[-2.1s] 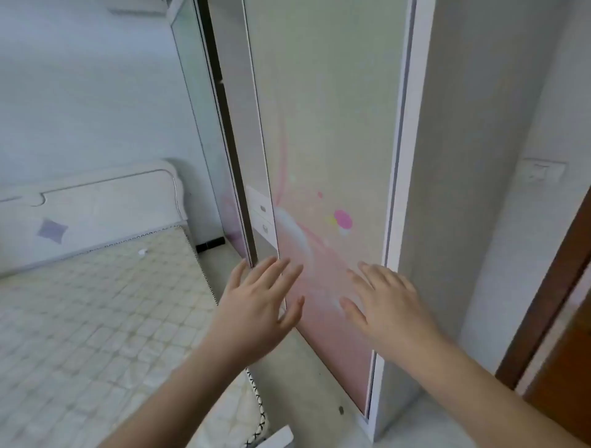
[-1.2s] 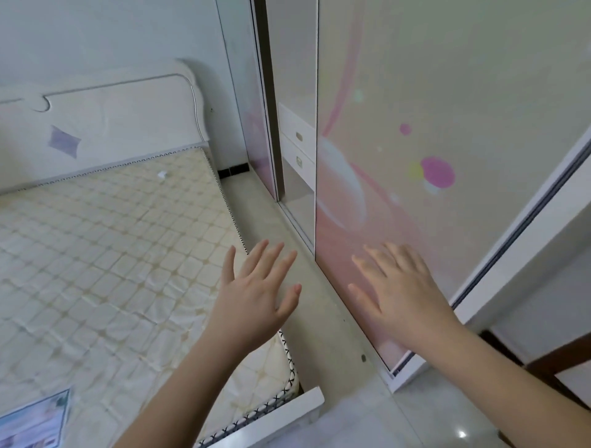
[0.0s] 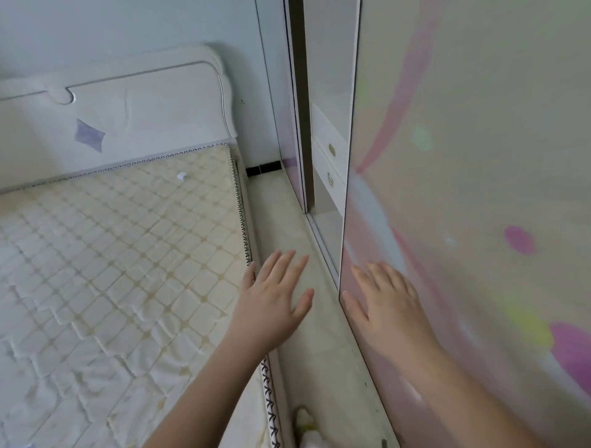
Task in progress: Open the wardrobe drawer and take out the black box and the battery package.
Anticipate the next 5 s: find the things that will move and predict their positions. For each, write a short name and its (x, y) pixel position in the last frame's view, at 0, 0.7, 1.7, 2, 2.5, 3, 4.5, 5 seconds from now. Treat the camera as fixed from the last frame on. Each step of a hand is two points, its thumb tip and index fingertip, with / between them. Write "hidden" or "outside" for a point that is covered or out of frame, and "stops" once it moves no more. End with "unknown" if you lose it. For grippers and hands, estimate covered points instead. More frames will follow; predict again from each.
white wardrobe drawer: (331, 147) (331, 147) (331, 147) (331, 147) (331, 147) (331, 147) (328, 136) (313, 121)
left hand: (310, 288)/(303, 258) (269, 162)/(268, 149) (246, 122)/(246, 120) (268, 111)/(268, 114) (296, 101)/(300, 99) (308, 131)/(312, 138) (327, 143)/(323, 146) (317, 121)/(319, 128)
right hand: (350, 293)/(359, 276) (294, 163)/(301, 150) (261, 122)/(268, 115) (278, 110)/(285, 99) (299, 120)/(309, 110) (309, 137)/(325, 136) (329, 148)/(325, 148) (313, 152)/(311, 156)

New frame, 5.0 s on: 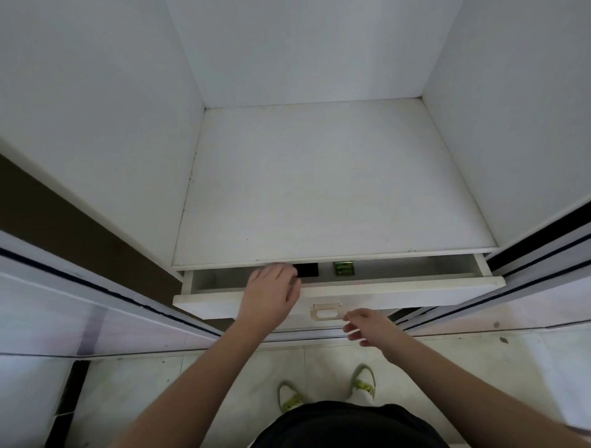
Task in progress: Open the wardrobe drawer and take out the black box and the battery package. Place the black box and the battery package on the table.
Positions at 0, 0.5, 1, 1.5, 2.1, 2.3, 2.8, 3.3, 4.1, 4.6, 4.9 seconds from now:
white wardrobe drawer: (337, 294) (338, 305) (342, 329) stops
black box (outer sleeve): (307, 270) (307, 270) (307, 270) (319, 278) (320, 279) (320, 281) (323, 286) (366, 290) (567, 275) (583, 311) (580, 345)
green battery package: (344, 268) (344, 268) (344, 268) (357, 274) (356, 272) (355, 273) (358, 280) (413, 275) outside outside hidden
left hand: (296, 281)/(294, 281) (306, 303)/(290, 307) (303, 306)/(304, 311) (319, 301)/(290, 289) (320, 307)/(294, 302) (321, 309)/(296, 304) (321, 315)/(303, 308) (338, 325)/(329, 307) (386, 322)/(379, 292) (405, 307)/(403, 279) (436, 320)/(436, 288)
right hand: (349, 314)/(344, 321) (369, 294)/(367, 295) (364, 295)/(364, 295) (335, 293)/(361, 289) (336, 299)/(363, 294) (336, 302)/(364, 295) (339, 307)/(356, 301) (370, 314)/(373, 310) (434, 314)/(432, 305) (480, 306)/(457, 314) (532, 350)/(496, 345)

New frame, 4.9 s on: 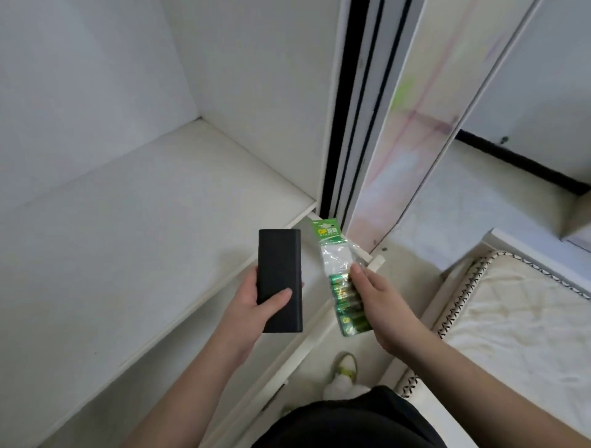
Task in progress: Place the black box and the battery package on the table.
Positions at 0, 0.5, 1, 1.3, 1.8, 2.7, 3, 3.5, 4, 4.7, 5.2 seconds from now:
black box (outer sleeve): (280, 280) (404, 259) (530, 235) (555, 230) (543, 179) (565, 118) (587, 102) outside outside outside outside
green battery package: (341, 276) (477, 272) outside outside outside outside outside outside outside outside outside
left hand: (291, 291)/(280, 266) (407, 267)/(407, 247) (526, 233)/(537, 224) (558, 224)/(560, 221) (546, 175)/(550, 173) (569, 111)/(568, 115) (589, 94)/(589, 98) outside outside outside outside
right hand: (352, 263)/(335, 276) (497, 267)/(469, 275) outside outside outside outside outside outside outside outside outside

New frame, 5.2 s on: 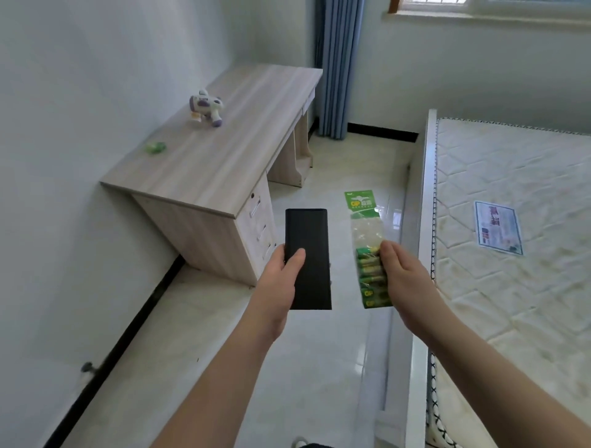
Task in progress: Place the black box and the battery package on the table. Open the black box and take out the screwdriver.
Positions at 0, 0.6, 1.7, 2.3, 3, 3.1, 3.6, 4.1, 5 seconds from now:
black box (outer sleeve): (307, 259) (312, 209) (280, 99) (277, 83) (244, 101) (239, 105) (237, 123) (237, 130) (243, 131)
green battery package: (368, 249) (365, 197) (314, 82) (306, 69) (263, 83) (257, 87) (250, 108) (250, 117) (250, 117)
left hand: (301, 248)/(309, 244) (308, 198)/(315, 198) (276, 86)/(279, 95) (272, 73)/(274, 80) (242, 96)/(240, 100) (238, 100)/(236, 104) (236, 120)/(232, 125) (237, 127)/(231, 132) (241, 129)/(235, 132)
right hand: (385, 240)/(367, 254) (378, 190)/(362, 202) (322, 79)/(314, 87) (310, 65)/(304, 72) (264, 78)/(262, 86) (258, 82)/(257, 90) (249, 105)/(252, 109) (250, 114)/(254, 116) (255, 107)/(256, 109)

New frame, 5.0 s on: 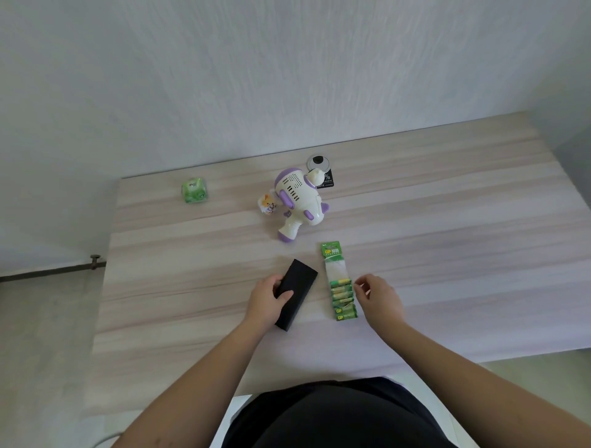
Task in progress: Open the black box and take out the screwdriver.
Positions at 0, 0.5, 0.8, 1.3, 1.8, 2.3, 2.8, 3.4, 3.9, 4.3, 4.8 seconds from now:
black box (outer sleeve): (293, 294) (276, 298) (270, 300) (270, 302) (269, 301) (266, 302) (255, 303) (255, 303) (256, 303) (252, 304) (246, 304)
left hand: (290, 290)/(285, 279) (265, 290)/(264, 274) (233, 295)/(231, 308) (262, 300)/(241, 309) (259, 298)/(242, 310) (255, 298)/(241, 309) (243, 301)/(222, 303) (282, 318)/(280, 295) (281, 326)/(276, 293) (279, 324)/(273, 292) (273, 324)/(268, 292)
right hand: (356, 284)/(356, 286) (313, 307)/(309, 300) (307, 301)/(306, 285) (308, 311)/(298, 302) (300, 302)/(304, 295) (303, 301)/(303, 302) (302, 300)/(303, 301) (299, 303)/(302, 303) stops

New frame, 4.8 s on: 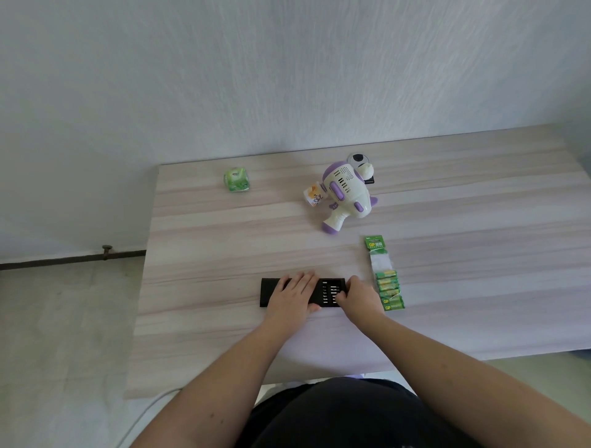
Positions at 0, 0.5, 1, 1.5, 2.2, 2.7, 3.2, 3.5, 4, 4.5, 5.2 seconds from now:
black box (outer sleeve): (291, 292) (282, 293) (270, 295) (257, 298) (256, 303) (265, 302) (281, 298) (278, 300) (261, 301) stops
black screwdriver bit tray: (332, 292) (329, 292) (323, 293) (316, 294) (325, 297) (315, 299) (314, 300) (307, 301) (288, 297) stops
left hand: (318, 312)/(313, 280) (309, 308)/(305, 283) (296, 310)/(292, 288) (283, 313)/(280, 293) (275, 301)/(270, 277) (262, 325)/(262, 297) (286, 325)/(279, 280) (286, 328)/(276, 291) (271, 330)/(259, 305) (272, 328)/(257, 296) (279, 328)/(268, 284)
right hand: (344, 293)/(348, 292) (344, 293)/(347, 292) (345, 293)/(348, 293) (345, 293)/(349, 294) (346, 281)/(351, 274) (325, 297)/(340, 270) (306, 328)/(332, 280) (299, 324)/(319, 275) (280, 319)/(294, 275) (287, 300)/(292, 279) (284, 295)/(289, 282)

